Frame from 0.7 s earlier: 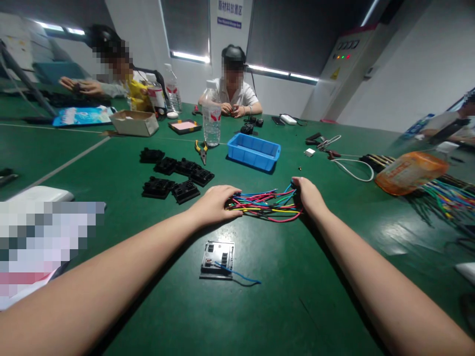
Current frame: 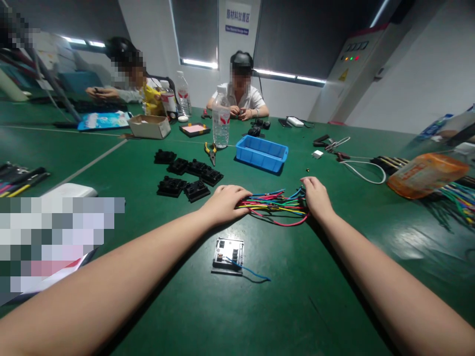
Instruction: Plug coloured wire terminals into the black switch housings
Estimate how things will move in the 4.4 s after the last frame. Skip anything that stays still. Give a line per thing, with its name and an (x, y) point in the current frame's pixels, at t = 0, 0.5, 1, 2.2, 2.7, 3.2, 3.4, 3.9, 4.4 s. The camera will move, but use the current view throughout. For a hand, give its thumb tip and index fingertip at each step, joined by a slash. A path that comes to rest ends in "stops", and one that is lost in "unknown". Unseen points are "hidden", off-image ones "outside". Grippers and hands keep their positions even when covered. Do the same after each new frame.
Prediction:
bundle of coloured wires: (274, 206) (277, 204) (275, 204) (259, 202) (252, 203) (252, 203) (252, 203) (252, 203) (257, 205)
left hand: (250, 211)/(253, 196) (252, 207)/(253, 198) (251, 209)/(241, 203) (233, 262)/(233, 244) (232, 271)/(234, 253) (232, 270)/(233, 252) (232, 266)/(233, 249) (232, 260)/(231, 243) (233, 260)/(232, 244)
right hand: (298, 182)/(301, 178) (305, 182)/(306, 180) (303, 194)/(299, 196) (248, 212)/(244, 210) (249, 212)/(245, 211) (247, 228)/(239, 226) (245, 225)/(238, 224) (243, 225)/(239, 224) (241, 226)/(240, 219)

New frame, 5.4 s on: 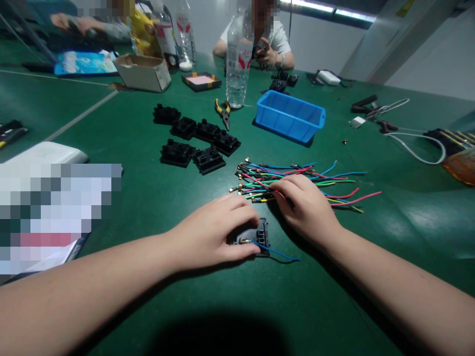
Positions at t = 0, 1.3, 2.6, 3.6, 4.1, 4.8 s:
left hand: (259, 250)/(257, 230) (259, 250)/(257, 230) (259, 249)/(257, 231) (261, 241)/(254, 219) (253, 219)/(250, 207) (259, 249)/(257, 225)
right hand: (276, 194)/(269, 190) (269, 202)/(265, 201) (273, 197)/(270, 193) (270, 205)/(262, 201) (272, 210)/(264, 206) (275, 212)/(268, 209)

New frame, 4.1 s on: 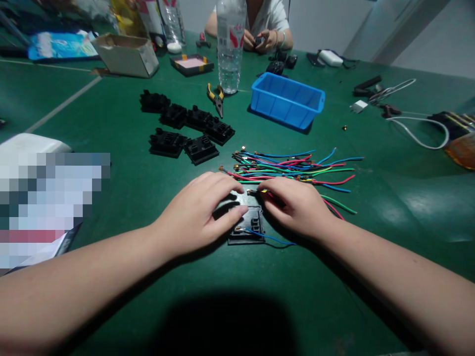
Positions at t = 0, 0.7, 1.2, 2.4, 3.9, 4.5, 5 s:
black switch housing with blue wire: (246, 224) (248, 226) (239, 214) (236, 215) (236, 214) (241, 213) (240, 214)
red wire with brass terminal: (263, 195) (264, 193) (262, 210) (257, 214) stops
left hand: (246, 209)/(243, 197) (252, 238)/(251, 214) (243, 219)/(249, 205) (236, 217)/(247, 216) (244, 220)/(249, 221) stops
right hand: (266, 199)/(258, 195) (269, 201)/(262, 198) (270, 216)/(260, 219) (265, 219)/(255, 218) (264, 221)/(264, 224) stops

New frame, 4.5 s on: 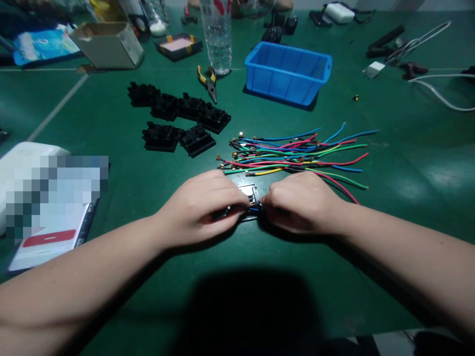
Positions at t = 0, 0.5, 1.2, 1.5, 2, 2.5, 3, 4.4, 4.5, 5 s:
right hand: (266, 208)/(268, 211) (265, 210)/(267, 211) (268, 211)/(267, 214) (267, 212)/(268, 216) (267, 212)/(268, 216) (266, 212)/(275, 220) (267, 213)/(275, 221) (266, 211)/(259, 211) stops

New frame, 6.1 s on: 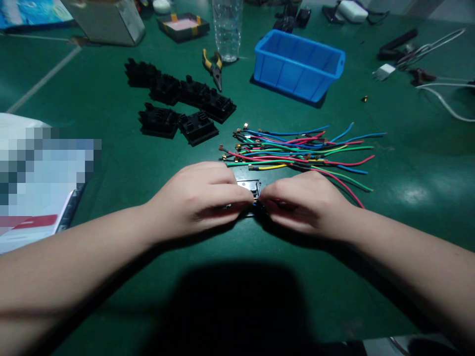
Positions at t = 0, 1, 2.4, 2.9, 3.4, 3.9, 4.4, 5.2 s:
left hand: (244, 203)/(251, 203) (246, 204)/(251, 202) (245, 206)/(255, 195) (245, 203)/(255, 193) (245, 204)/(253, 196) (244, 208)/(261, 203) (248, 211)/(257, 207) (242, 210)/(255, 206)

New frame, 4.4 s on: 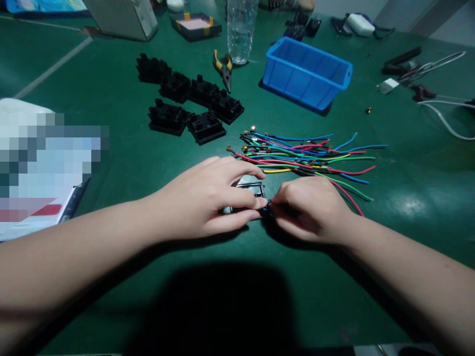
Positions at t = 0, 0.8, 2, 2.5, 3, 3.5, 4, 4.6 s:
left hand: (254, 212)/(262, 209) (248, 211)/(261, 207) (244, 201)/(241, 210) (240, 195)/(240, 206) (226, 203)/(230, 211) (224, 203)/(227, 210) (222, 203)/(221, 212) (221, 204)/(222, 212)
right hand: (274, 210)/(276, 214) (273, 211)/(275, 215) (273, 211)/(276, 216) (277, 207)/(275, 209) (299, 168)/(296, 171) (292, 174)/(290, 174) (289, 175)/(287, 176) (289, 175)/(285, 176)

